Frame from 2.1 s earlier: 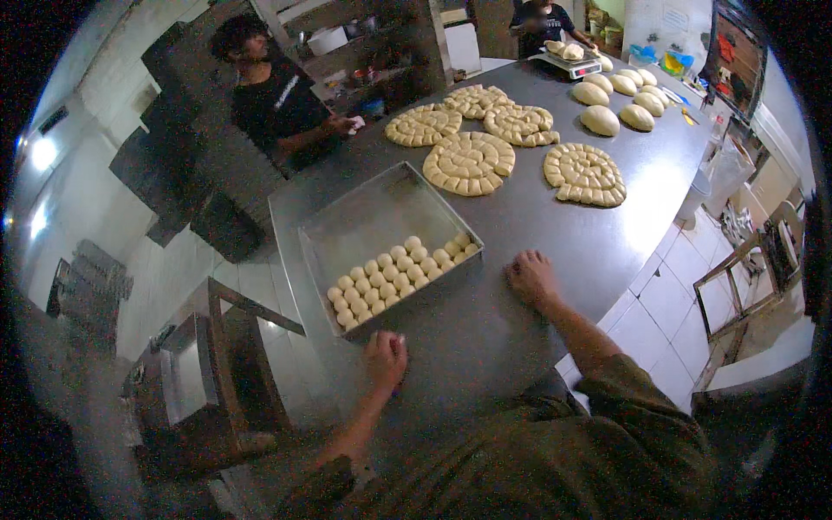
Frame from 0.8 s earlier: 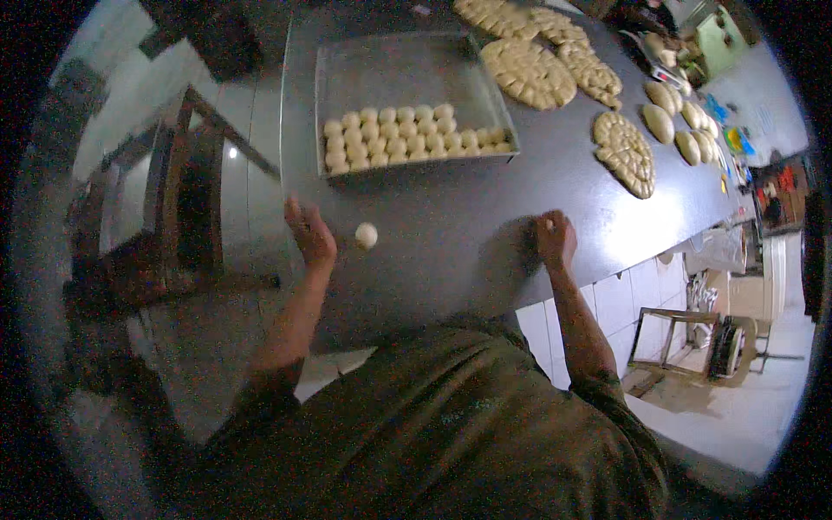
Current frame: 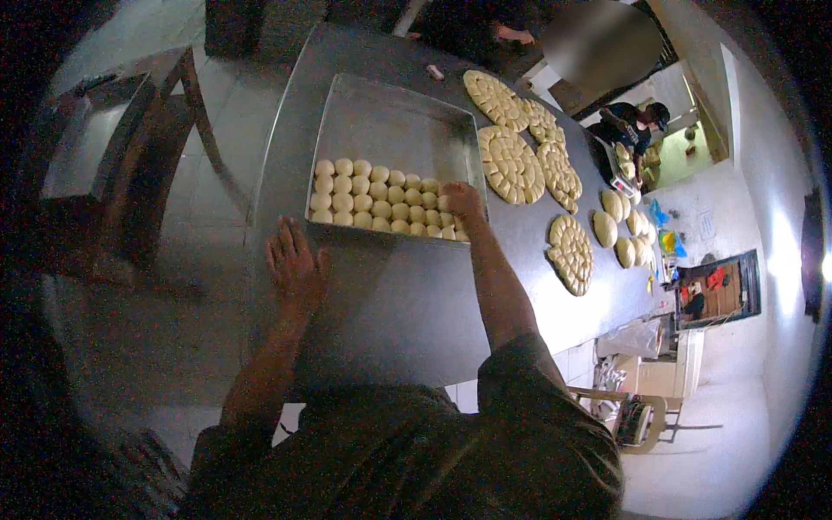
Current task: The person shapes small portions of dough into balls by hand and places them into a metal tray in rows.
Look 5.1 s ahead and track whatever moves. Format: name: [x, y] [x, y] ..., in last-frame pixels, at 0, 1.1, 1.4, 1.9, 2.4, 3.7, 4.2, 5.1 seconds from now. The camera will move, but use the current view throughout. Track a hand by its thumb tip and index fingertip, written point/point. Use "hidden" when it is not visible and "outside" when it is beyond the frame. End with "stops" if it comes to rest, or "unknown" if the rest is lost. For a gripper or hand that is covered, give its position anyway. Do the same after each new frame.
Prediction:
small dough ball: hidden [534, 256] [508, 247] [329, 272] [342, 322] [344, 248] [324, 304] [432, 185]
small dough ball: hidden [559, 267] [535, 262] [411, 309] [448, 319] [503, 278] [486, 296] [394, 299]
left hand: [321, 248]/[288, 220] [298, 243]/[275, 219] [298, 242]/[275, 217] [354, 273]/[345, 276] [374, 307]/[367, 285] [355, 260]/[346, 252] [344, 292]/[334, 292] [300, 249]/[282, 224]
right hand: [446, 191]/[453, 179] [551, 256]/[554, 258] [526, 259]/[528, 260] [413, 316]/[410, 310] [434, 316]/[445, 305] [493, 268]/[500, 266] [483, 283]/[487, 279] [405, 288]/[412, 273]

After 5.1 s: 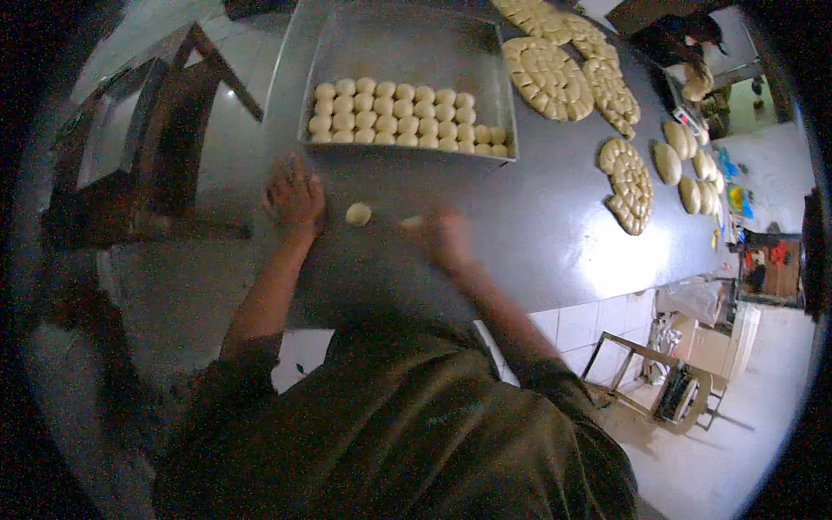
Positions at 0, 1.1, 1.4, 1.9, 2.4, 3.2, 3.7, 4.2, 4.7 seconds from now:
small dough ball: [412, 225] [475, 117] stops
small dough ball: hidden [614, 205] [613, 201] [595, 222] [348, 217] [348, 192] [337, 245] [290, 234] [345, 178]
small dough ball: hidden [622, 214] [622, 214] [601, 231] [430, 244] [538, 217] [525, 228] [533, 221] [549, 192]
left hand: [314, 178]/[293, 156] [308, 208]/[284, 182] [307, 225]/[282, 200] [310, 226]/[285, 203] [374, 204]/[364, 199] [366, 207]/[360, 194] [352, 224]/[344, 216] [320, 218]/[310, 209] [356, 184]/[351, 185]
right hand: [424, 212]/[433, 195] [578, 209]/[592, 202] [608, 204]/[619, 203] [601, 221]/[589, 222] [438, 236]/[441, 233] [523, 210]/[537, 207] [520, 202]/[529, 199] [520, 201]/[527, 196] [535, 187]/[540, 188]

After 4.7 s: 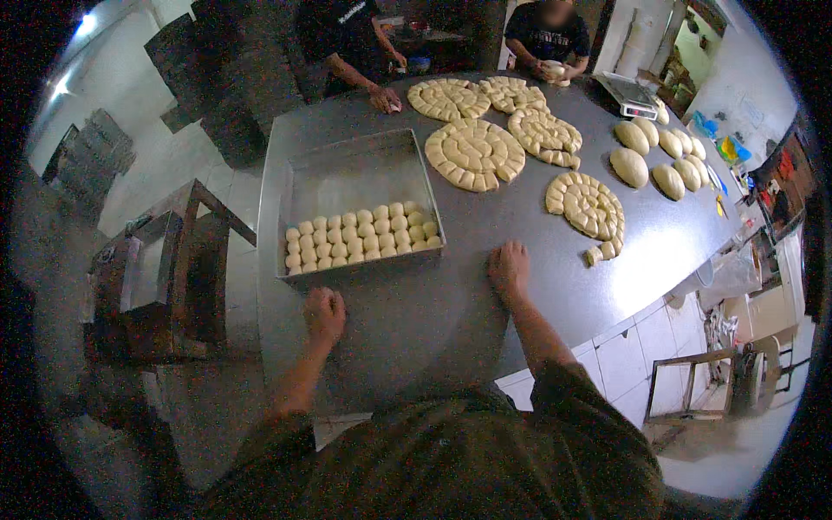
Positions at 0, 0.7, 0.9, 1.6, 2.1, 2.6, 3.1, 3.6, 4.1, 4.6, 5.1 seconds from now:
small dough ball: [325, 305] [341, 327] [339, 323] [438, 210] [417, 210] stops
small dough ball: [506, 264] [427, 310] [344, 337] [443, 222] [422, 221] stops
small dough ball: [593, 256] [593, 256] [593, 256] [593, 256] [593, 256] [524, 270] [290, 372] [321, 313] [300, 362] [282, 337] [299, 337]
small dough ball: [607, 250] [607, 250] [607, 250] [607, 250] [607, 250] [525, 281] [480, 360] [503, 293] [480, 300] [495, 264] [490, 279]
left hand: [333, 308]/[330, 310] [285, 292]/[267, 284] [291, 301]/[272, 289] [304, 297]/[277, 279] [306, 331]/[280, 312] [322, 330]/[305, 316] [310, 358]/[302, 343] [335, 332]/[331, 331] [308, 338]/[302, 335] [289, 334]/[285, 332] [306, 320]/[302, 320]
right hand: [494, 264]/[501, 263] [413, 303]/[422, 289] [343, 318]/[349, 309] [427, 212]/[438, 197] [582, 263]/[603, 275] [515, 286]/[513, 279] [479, 336]/[485, 326] [484, 307]/[494, 303] [460, 295]/[472, 279] [476, 267]/[485, 257] [482, 278]/[489, 271]

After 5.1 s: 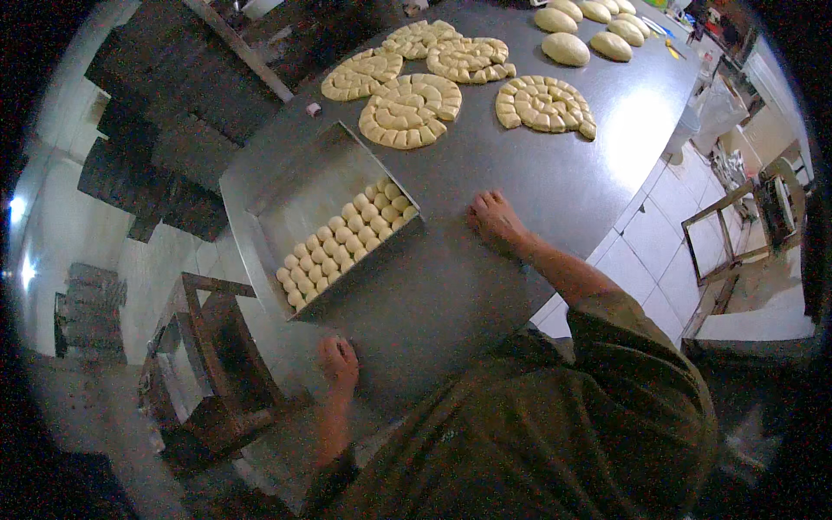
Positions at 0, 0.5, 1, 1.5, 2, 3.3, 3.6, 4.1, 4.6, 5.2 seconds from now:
small dough ball: [338, 354] [344, 346] [281, 246] [270, 257] stops
small dough ball: [484, 213] [454, 233] [281, 267] stops
small dough ball: [588, 131] [588, 131] [588, 131] [588, 131] [590, 136] [345, 343] [319, 353] [350, 364] [329, 374] [323, 376]
small dough ball: hidden hidden hidden hidden [586, 129] [499, 235] [501, 233] [501, 241] [513, 215] [506, 228]
left hand: [336, 335]/[332, 338] [293, 330]/[279, 331] [309, 329]/[282, 333] [313, 327]/[289, 326] [346, 340]/[316, 333] [372, 335]/[362, 329] [345, 350]/[338, 347] [353, 348]/[349, 346] [331, 343]/[327, 345] [300, 364]/[284, 357]
right hand: [475, 216]/[479, 206] [442, 247]/[445, 237] [275, 260]/[280, 247] [317, 200]/[326, 189] [588, 128]/[599, 136] [489, 248]/[498, 236] [492, 238]/[502, 230] [486, 229]/[495, 215] [497, 217]/[502, 208] [487, 219]/[493, 216]

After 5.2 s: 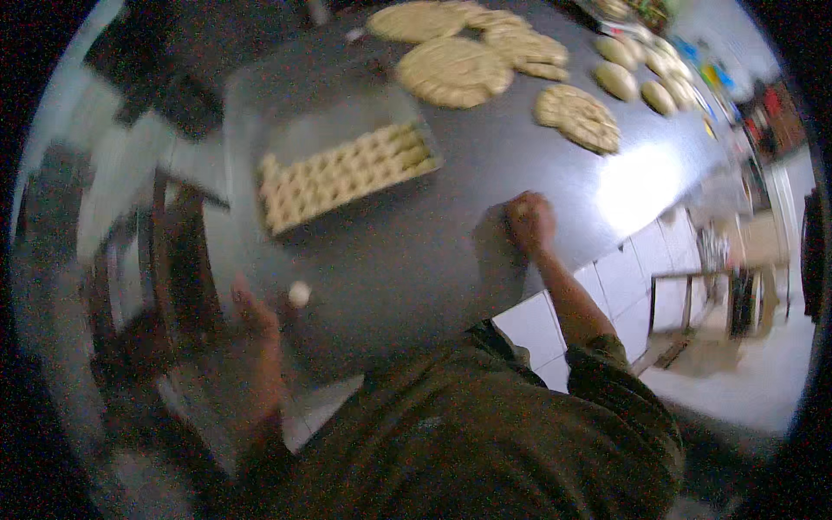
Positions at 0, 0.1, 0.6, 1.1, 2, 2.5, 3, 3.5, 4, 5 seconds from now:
small dough ball: [299, 295] [299, 295] [278, 120] [288, 132] stops
small dough ball: [523, 209] [497, 176] [294, 134] [290, 143] stops
small dough ball: hidden hidden hidden hidden [591, 142] [598, 140] [538, 170] [326, 297] [315, 300] [299, 304]
small dough ball: hidden hidden hidden hidden [571, 152] [589, 155] [550, 179] [464, 259] [503, 216] [514, 213]
left hand: [262, 267]/[246, 255] [265, 249]/[251, 241] [280, 233]/[250, 235] [289, 227]/[254, 224] [388, 248]/[337, 222] [392, 252]/[344, 224] [391, 249]/[345, 224] [344, 280]/[335, 254] [317, 285]/[311, 277] [307, 272]/[300, 267]
right hand: [508, 193]/[513, 193] [479, 188]/[486, 184] [285, 126]/[301, 110] [306, 111]/[320, 95] [574, 144]/[574, 148] [587, 144]/[590, 142] [555, 161]/[554, 171] [448, 255]/[449, 235] [483, 207]/[492, 204] [497, 191]/[503, 186]

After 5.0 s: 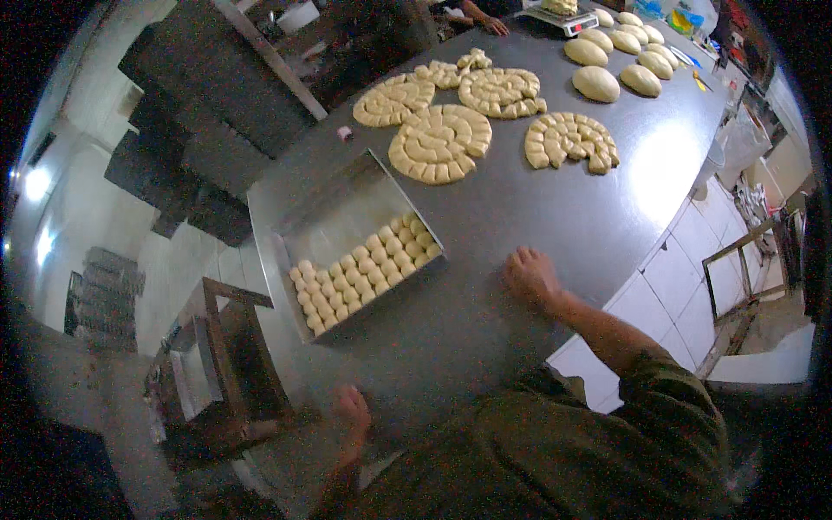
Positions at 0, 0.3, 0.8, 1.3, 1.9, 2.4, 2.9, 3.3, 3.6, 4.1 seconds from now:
small dough ball: [351, 404] [345, 402] [344, 363] [339, 372] [310, 257] stops
small dough ball: [524, 270] [515, 268] [507, 252] [351, 374] [315, 266] stops
small dough ball: hidden hidden hidden hidden hidden [601, 171] [554, 239] [397, 350] [406, 360] [363, 409]
small dough ball: hidden hidden hidden hidden hidden [612, 178] [569, 236] [553, 233] [519, 269] [539, 272]
left hand: [352, 377]/[346, 373] [344, 377]/[338, 375] [339, 352]/[331, 346] [315, 361]/[312, 348] [353, 349]/[326, 335] [330, 361]/[309, 351] [375, 341]/[361, 337] [398, 344]/[398, 344] [412, 359]/[404, 355] [371, 387]/[364, 381]
right hand: [501, 257]/[506, 249] [495, 260]/[498, 255] [504, 244]/[508, 242] [340, 374]/[340, 356] [319, 235]/[334, 205] [596, 170]/[608, 176] [545, 238]/[546, 237] [541, 238]/[543, 240] [510, 270]/[521, 265] [524, 268]/[535, 254]

